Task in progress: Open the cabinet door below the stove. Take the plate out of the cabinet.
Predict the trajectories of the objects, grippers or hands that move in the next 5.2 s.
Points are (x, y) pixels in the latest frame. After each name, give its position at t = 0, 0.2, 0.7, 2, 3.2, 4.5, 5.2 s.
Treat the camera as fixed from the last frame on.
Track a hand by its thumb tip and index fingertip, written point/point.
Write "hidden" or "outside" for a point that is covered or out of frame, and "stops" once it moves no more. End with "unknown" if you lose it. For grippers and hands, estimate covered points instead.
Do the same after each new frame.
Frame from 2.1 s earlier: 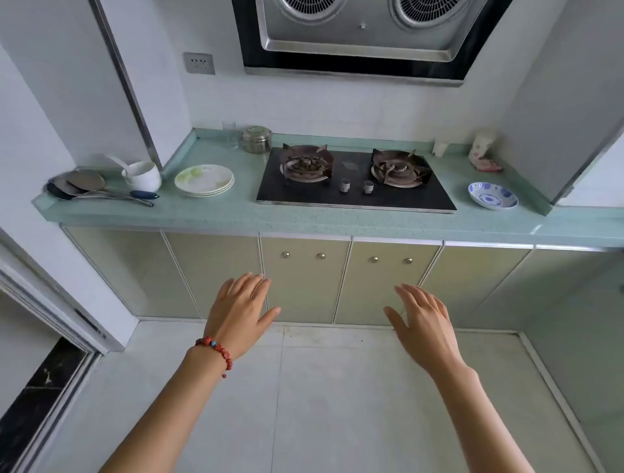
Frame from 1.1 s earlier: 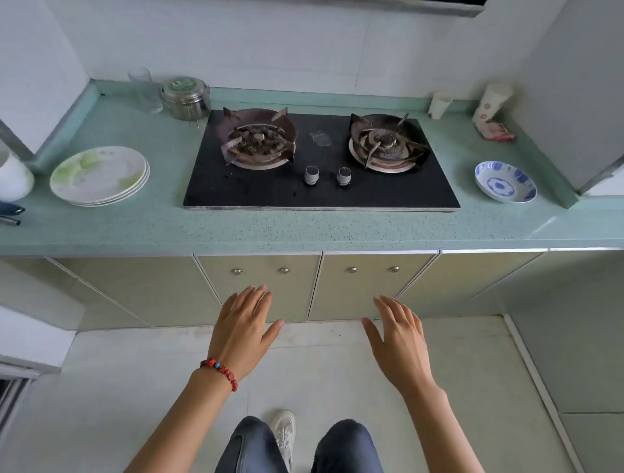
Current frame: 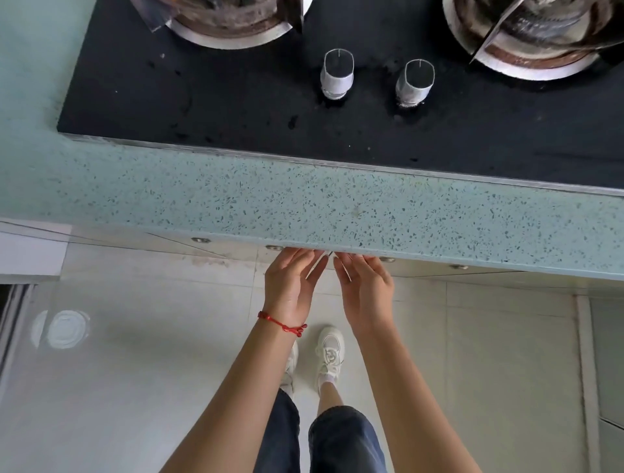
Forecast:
olive cabinet door (left-hinged): (239, 248) (240, 248) (236, 255) (198, 263) (234, 278) stops
olive cabinet door (right-hinged): (424, 267) (426, 268) (445, 273) (450, 285) (413, 295) stops
left hand: (317, 252)/(316, 238) (319, 253)/(316, 245) (303, 304)/(303, 306) (175, 431)/(163, 458) outside (306, 309)/(298, 288) (313, 245)/(306, 233)
right hand: (347, 256)/(351, 251) (344, 257)/(354, 257) (350, 308)/(355, 326) (413, 443)/(414, 465) outside (369, 314)/(380, 297) (353, 244)/(360, 234)

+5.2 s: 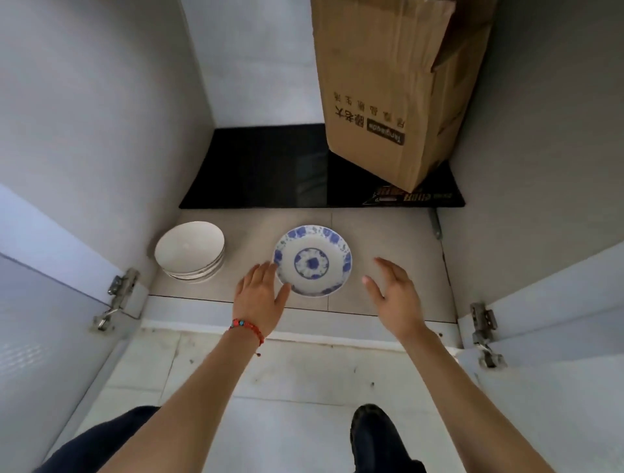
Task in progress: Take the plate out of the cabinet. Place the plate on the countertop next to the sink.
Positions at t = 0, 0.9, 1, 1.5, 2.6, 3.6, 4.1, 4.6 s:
blue and white floral plate: (312, 260) (311, 261) (312, 260) (325, 283) hidden hidden hidden hidden
left hand: (286, 283)/(272, 262) (272, 263)/(282, 269) (272, 260)/(283, 263) (276, 276)/(287, 279) unknown
right hand: (365, 277)/(376, 260) (345, 263)/(342, 266) (347, 266)/(342, 267) (374, 301)/(366, 294) unknown

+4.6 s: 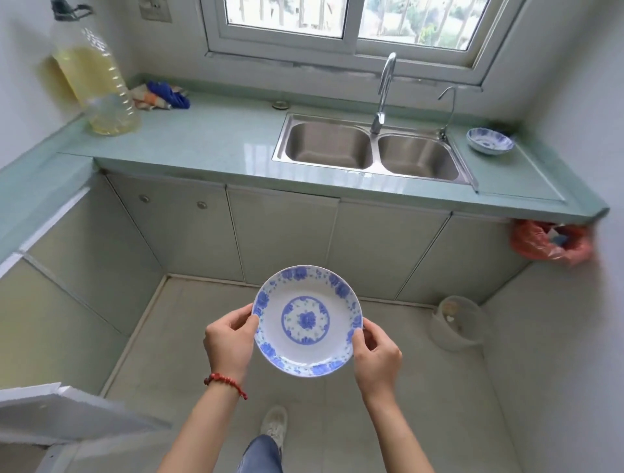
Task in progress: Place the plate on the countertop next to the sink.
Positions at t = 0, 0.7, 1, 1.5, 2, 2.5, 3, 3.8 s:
blue and white floral plate: (307, 321) (311, 189) (291, 169) (223, 152) (200, 130) (213, 118) (219, 119) (223, 112)
left hand: (258, 314)/(257, 303) (277, 193)/(277, 184) (260, 173)/(256, 168) (193, 158)/(188, 154) (171, 130)/(168, 128) (189, 118)/(187, 116) (197, 119)/(196, 118) (202, 112)/(200, 112)
right hand: (354, 329)/(349, 318) (343, 190)/(337, 177) (321, 164)/(316, 157) (251, 146)/(246, 142) (227, 129)/(227, 126) (236, 117)/(236, 115) (239, 119)/(240, 119) (241, 111)/(243, 112)

